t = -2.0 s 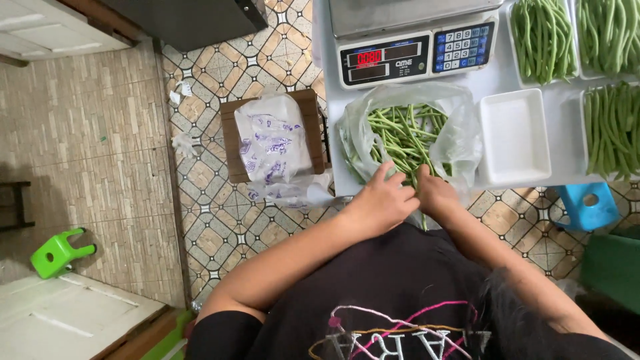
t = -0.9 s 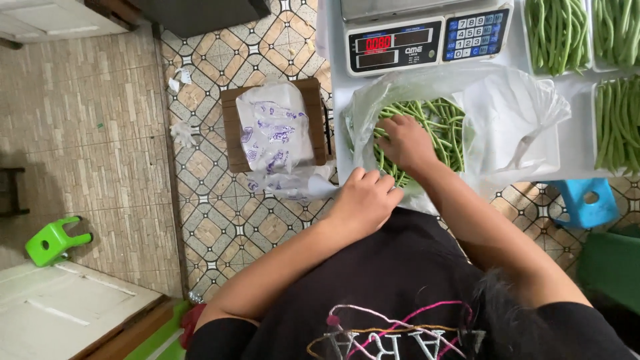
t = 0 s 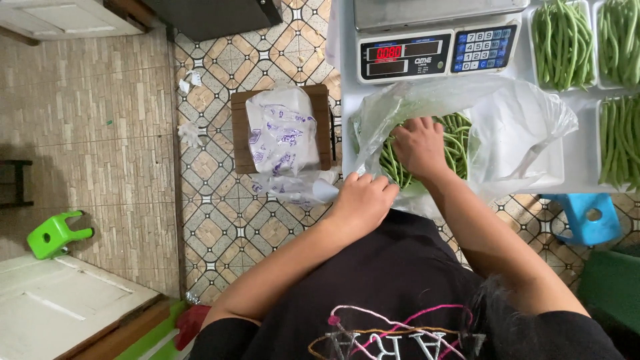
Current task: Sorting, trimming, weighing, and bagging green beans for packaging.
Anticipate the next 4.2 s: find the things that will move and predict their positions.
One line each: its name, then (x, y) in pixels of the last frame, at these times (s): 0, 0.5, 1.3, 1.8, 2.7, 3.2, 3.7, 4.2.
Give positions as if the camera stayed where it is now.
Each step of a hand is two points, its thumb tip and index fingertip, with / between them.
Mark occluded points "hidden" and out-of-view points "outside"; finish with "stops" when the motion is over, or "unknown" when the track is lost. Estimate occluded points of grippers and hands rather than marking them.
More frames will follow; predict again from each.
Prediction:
small bunch of green beans: hidden hidden (385, 149) (427, 154) (379, 167) (388, 166) (417, 150) (369, 165)
left hand: (382, 198)/(386, 193) (418, 165)/(410, 122) (382, 137)/(397, 136) (444, 146)/(456, 141) (378, 133)/(397, 137) (400, 141)/(413, 147) (425, 151)/(434, 160) (375, 136)/(388, 143)
right hand: (398, 142)/(399, 131) (425, 136)/(430, 124) (416, 149)/(419, 154) (459, 137)/(461, 141) (420, 146)/(424, 141) (456, 136)/(461, 135) (455, 126)/(450, 134) (422, 134)/(422, 128)

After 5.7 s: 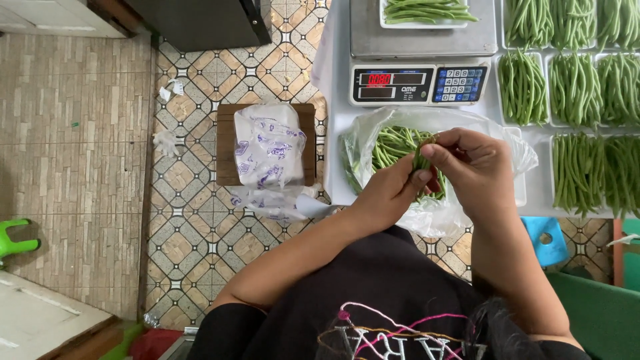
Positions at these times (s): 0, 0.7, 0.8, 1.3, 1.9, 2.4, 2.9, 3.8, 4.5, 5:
small bunch of green beans: (425, 163) (390, 145) (399, 126) outside outside hidden hidden hidden hidden hidden
small bunch of green beans: hidden hidden hidden hidden hidden hidden hidden (423, 154) (428, 139) (423, 143)
left hand: (429, 170)/(434, 172) (387, 150)/(403, 142) (370, 145)/(381, 123) (292, 181)/(303, 171) (310, 197)/(317, 186) (354, 163)/(349, 154) (382, 152)/(388, 128) (425, 152)/(410, 132) (428, 124)/(432, 121) (418, 127)/(424, 130)
right hand: (425, 146)/(429, 147) (400, 158)/(400, 165) (415, 132)/(415, 134) outside outside (464, 20)/(453, 4) (424, 161)/(423, 160) (437, 167)/(449, 166) (429, 159)/(435, 158) (430, 147)/(433, 154)

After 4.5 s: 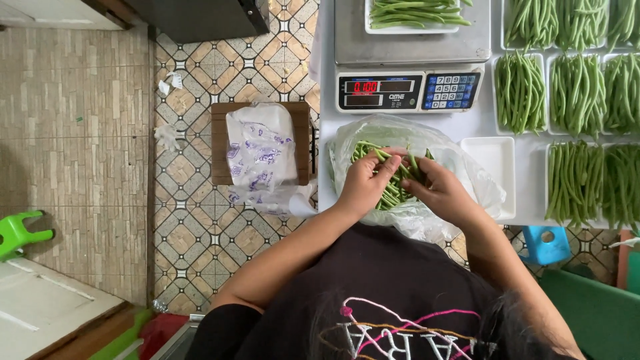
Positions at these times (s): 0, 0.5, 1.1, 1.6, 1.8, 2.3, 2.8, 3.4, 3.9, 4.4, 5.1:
small bunch of green beans: (402, 166) (396, 169) (399, 171) (442, 179) (444, 172) (418, 168) (415, 167) (411, 173) (410, 187) (382, 153) outside
left hand: (398, 155)/(403, 150) (390, 155)/(397, 157) (384, 153)/(392, 151) (392, 157)/(405, 152) (394, 161)/(408, 156) (393, 154)/(409, 140) (395, 154)/(411, 146) (404, 153)/(416, 153) (411, 167)/(418, 141) (389, 152)/(386, 140) (325, 179)/(313, 159)
right hand: (405, 183)/(411, 182) (405, 173)/(408, 179) (415, 182)/(414, 177) (443, 178)/(436, 173) (447, 168)/(442, 168) (429, 171)/(447, 167) (424, 172)/(434, 169) (418, 167)/(418, 148) (411, 169)/(401, 167) (386, 173)/(378, 159) outside

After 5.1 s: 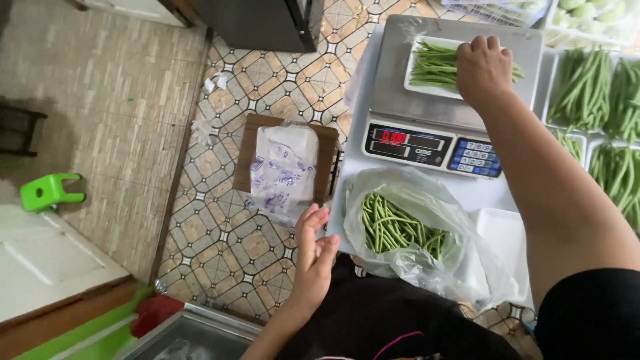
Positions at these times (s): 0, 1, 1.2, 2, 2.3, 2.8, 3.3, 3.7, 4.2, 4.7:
clear plastic bag of green beans: (415, 232) (415, 232) (415, 232) (414, 235) (414, 239) (416, 239) (417, 244) (420, 246) (417, 249) (416, 254)
left hand: (333, 238)/(326, 212) (318, 233)/(315, 214) (340, 230)/(342, 218) (349, 253)/(372, 219) (351, 254)/(373, 219) (351, 254)/(374, 220) (352, 256)/(374, 222) (358, 255)/(378, 217) (354, 256)/(374, 218) (352, 254)/(370, 215)

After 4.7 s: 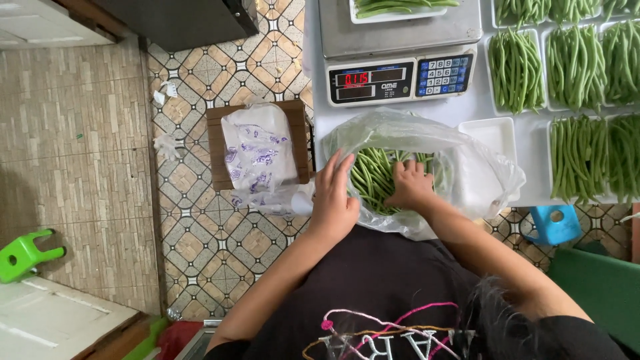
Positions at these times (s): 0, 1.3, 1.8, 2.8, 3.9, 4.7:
curved green bean: hidden hidden hidden hidden (334, 168) (403, 197)
left hand: (345, 199)/(352, 154) (360, 174)/(378, 150) (370, 179)/(384, 163) (388, 179)/(392, 157) (328, 154)/(338, 149) (418, 172)/(428, 163)
right hand: (383, 204)/(399, 175) (413, 212)/(405, 212) (410, 163)/(406, 159) (404, 166)/(409, 165) (360, 156)/(364, 149) (440, 155)/(439, 140)

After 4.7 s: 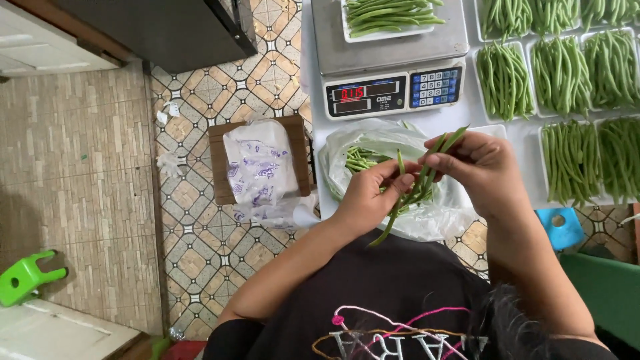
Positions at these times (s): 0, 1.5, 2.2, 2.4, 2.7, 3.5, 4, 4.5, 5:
curved green bean: (398, 200) (386, 217) (433, 188) (450, 162) (429, 180) hidden hidden hidden hidden
small bunch of green beans: (434, 162) (495, 147) (419, 172) (400, 188) (402, 188) (383, 168) (386, 142) (382, 43) outside
left hand: (411, 176)/(420, 167) (411, 191)/(428, 184) (427, 171)/(430, 173) (408, 161)/(416, 159) (395, 154)/(407, 154) (381, 153)/(389, 153) (376, 137)/(382, 134) (372, 37)/(365, 35) outside
right hand: (430, 159)/(429, 145) (515, 127)/(524, 114) (423, 167)/(430, 162) (448, 147)/(456, 134) (437, 186)/(438, 190) (435, 199)/(413, 183) (405, 173)/(397, 153) (420, 49)/(410, 45) outside

